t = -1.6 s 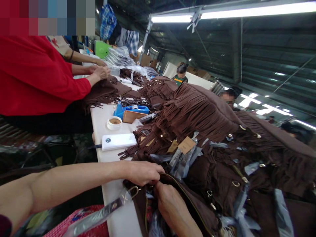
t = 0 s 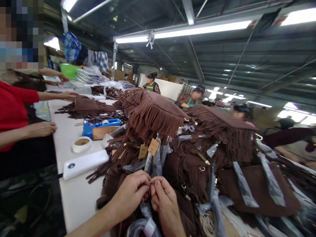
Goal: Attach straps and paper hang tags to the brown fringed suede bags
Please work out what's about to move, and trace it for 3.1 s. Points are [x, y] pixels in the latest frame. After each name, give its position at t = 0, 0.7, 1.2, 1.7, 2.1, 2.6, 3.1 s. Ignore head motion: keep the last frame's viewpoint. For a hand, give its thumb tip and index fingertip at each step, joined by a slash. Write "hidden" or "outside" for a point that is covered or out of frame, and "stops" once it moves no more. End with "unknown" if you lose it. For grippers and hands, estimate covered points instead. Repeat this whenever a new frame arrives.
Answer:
plastic-wrapped strap with gold clasps: [146, 211] [145, 210] [145, 216] [143, 215] [141, 217] [140, 221] [139, 222]
left hand: [149, 188]/[149, 195] [150, 176]/[146, 184] [151, 197]/[151, 199] [148, 194]/[148, 196] [150, 184]/[145, 191] [144, 194]/[142, 200] [145, 195]/[141, 202]
right hand: [157, 179]/[151, 185] [162, 185]/[164, 176] [158, 182]/[158, 179] [153, 178]/[150, 185] [152, 180]/[149, 189] [149, 188]/[148, 199] [150, 193]/[151, 207]

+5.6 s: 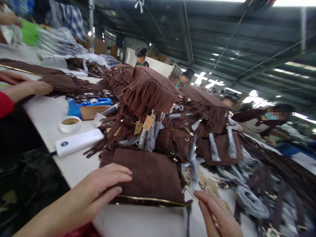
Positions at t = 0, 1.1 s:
left hand: [120, 187]/[134, 182] [185, 227]/[184, 228]
right hand: [198, 207]/[191, 197] [199, 221]/[194, 221]

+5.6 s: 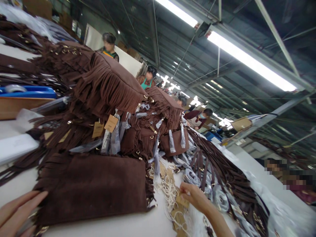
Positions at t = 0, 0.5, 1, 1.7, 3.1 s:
brown fringed suede bag: hidden hidden [109, 188] [109, 188] [101, 176]
brown paper hang tag with string: [183, 199] [204, 188] [161, 175] [71, 218] [61, 229]
right hand: [184, 198]/[182, 196] [200, 180]/[199, 178] [168, 168]/[165, 164] [86, 183]/[83, 184] [60, 221]/[65, 228]

